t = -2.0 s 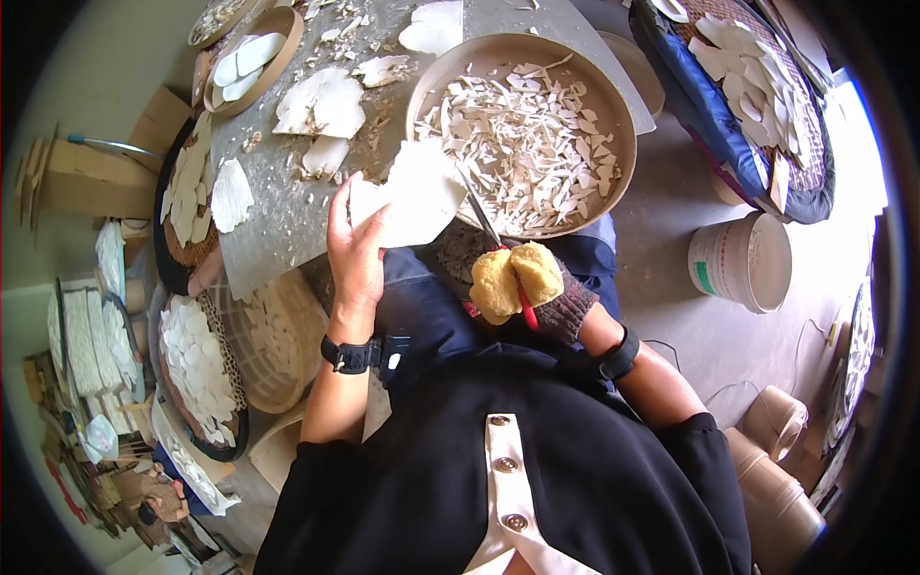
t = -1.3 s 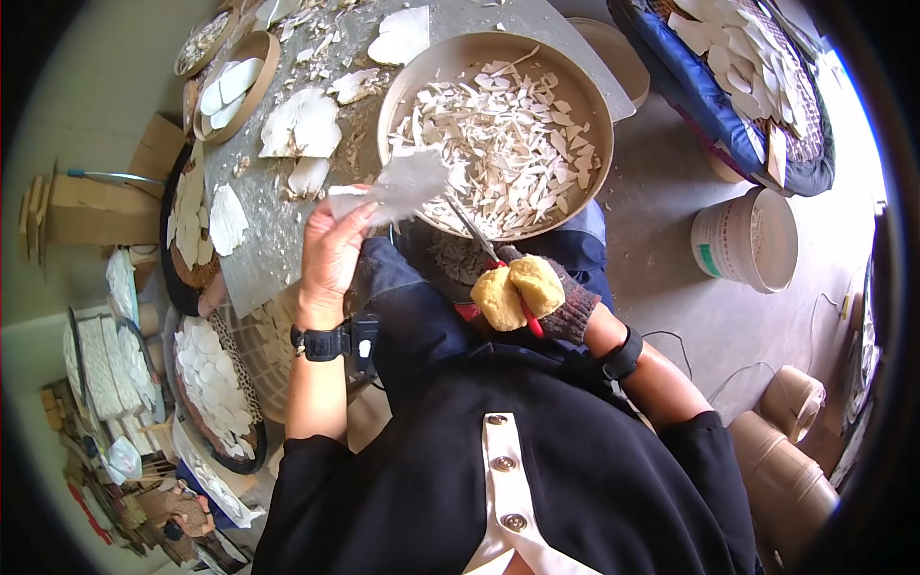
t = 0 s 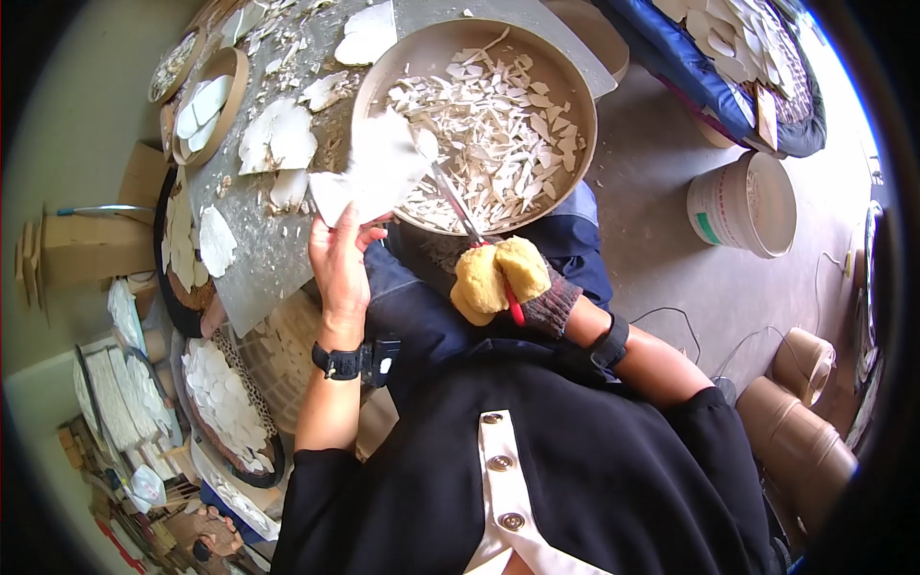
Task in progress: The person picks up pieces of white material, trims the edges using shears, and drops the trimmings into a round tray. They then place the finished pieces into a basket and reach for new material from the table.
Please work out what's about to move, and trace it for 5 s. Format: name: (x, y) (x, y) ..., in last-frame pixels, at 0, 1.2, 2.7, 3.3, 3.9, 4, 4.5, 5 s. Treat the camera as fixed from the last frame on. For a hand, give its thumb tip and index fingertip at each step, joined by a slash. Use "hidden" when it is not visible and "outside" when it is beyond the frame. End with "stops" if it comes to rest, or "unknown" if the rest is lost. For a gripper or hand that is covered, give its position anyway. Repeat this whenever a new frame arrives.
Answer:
shears with yellow-padded red handles: (487, 256) (497, 252) (478, 273) (484, 277) (454, 281) (446, 283) (461, 286) (458, 273)
large flat white slice: (375, 172) (402, 215) (382, 209) (377, 208) (324, 227) (328, 225) (344, 226) (359, 249)
left hand: (353, 207)/(354, 197) (378, 239)/(363, 208) (366, 217)/(345, 179) (352, 216)/(350, 183) (321, 252)/(296, 225) (326, 250)/(291, 224) (336, 248)/(313, 214) (328, 261)/(323, 230)
right hand: (482, 277)/(468, 266) (488, 281)/(477, 269) (478, 281)/(461, 286) (490, 274)/(476, 279) (470, 269)/(449, 273) (460, 272)/(440, 277) (458, 312)/(448, 304) (478, 258)/(455, 268)

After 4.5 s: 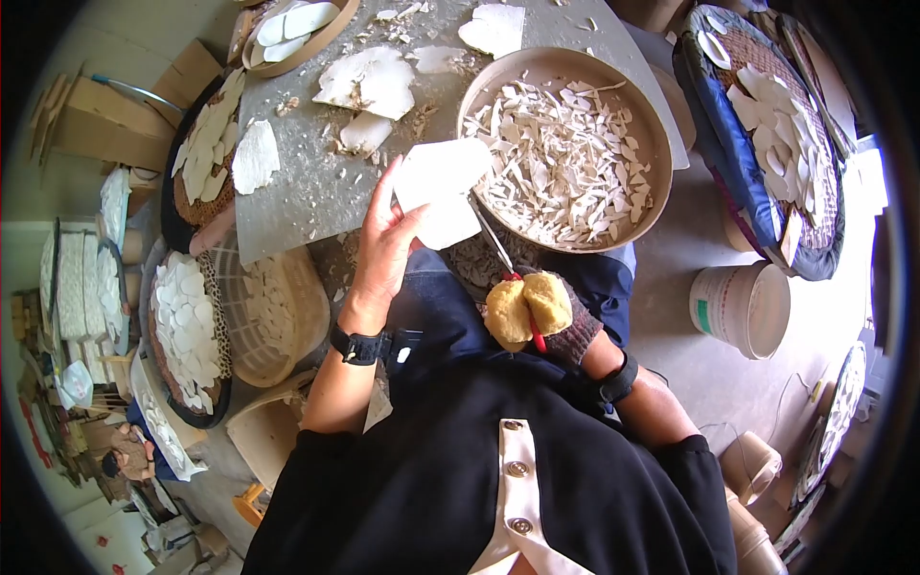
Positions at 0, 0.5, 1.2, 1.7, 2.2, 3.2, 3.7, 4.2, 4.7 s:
shears with yellow-padded red handles: (519, 287) (528, 274) (519, 271) (509, 273) (519, 267) (509, 297) (515, 292) (514, 272) (503, 249)
large flat white slice: (438, 188) (447, 217) (425, 222) (414, 235) (380, 230) hidden hidden hidden hidden
small oblong white slice: (365, 132) (365, 132) (365, 132) (365, 132) (365, 132) (368, 133) (370, 148) (390, 161) (440, 184)
left hand: (428, 206)/(406, 165) (414, 215)/(415, 184) (398, 219)/(402, 194) (380, 233)/(389, 206) (344, 267)/(353, 244) (371, 157)/(355, 123) (355, 156)/(348, 155) (387, 179)/(379, 165) (435, 191)/(411, 163)
right hand: (508, 310)/(500, 301) (549, 267)/(528, 268) (537, 266)/(509, 271) (527, 266)/(499, 270) (535, 266)/(515, 261) (506, 318)/(505, 296) (518, 334)/(506, 291) (512, 291)/(497, 283) (492, 267)/(479, 265)

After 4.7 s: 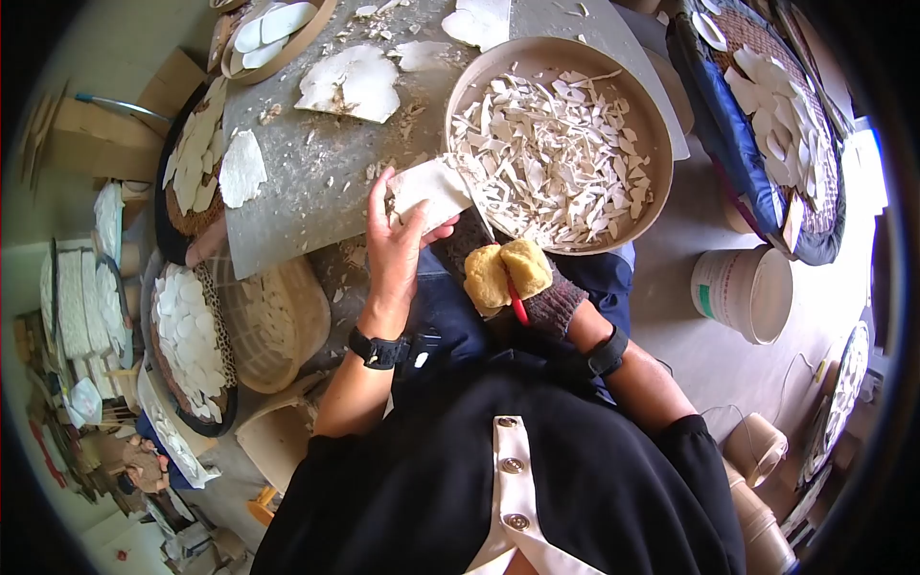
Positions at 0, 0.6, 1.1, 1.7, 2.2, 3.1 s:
shears with yellow-padded red handles: (499, 254) (500, 256) (494, 260) (486, 267) (485, 268) (477, 276)
small oblong white slice: (430, 194) (445, 197) (417, 193) (421, 209) (420, 216) (412, 220)
left hand: (424, 201)/(398, 172) (434, 205)/(423, 174) (405, 201)/(393, 177) (405, 209)/(404, 183) (408, 212)/(409, 188) (415, 215)/(409, 192)
right hand: (488, 274)/(476, 272) (481, 281)/(474, 274) (484, 278)/(476, 268) (474, 280)/(463, 288) (476, 285)/(466, 288) (466, 297)/(461, 297)

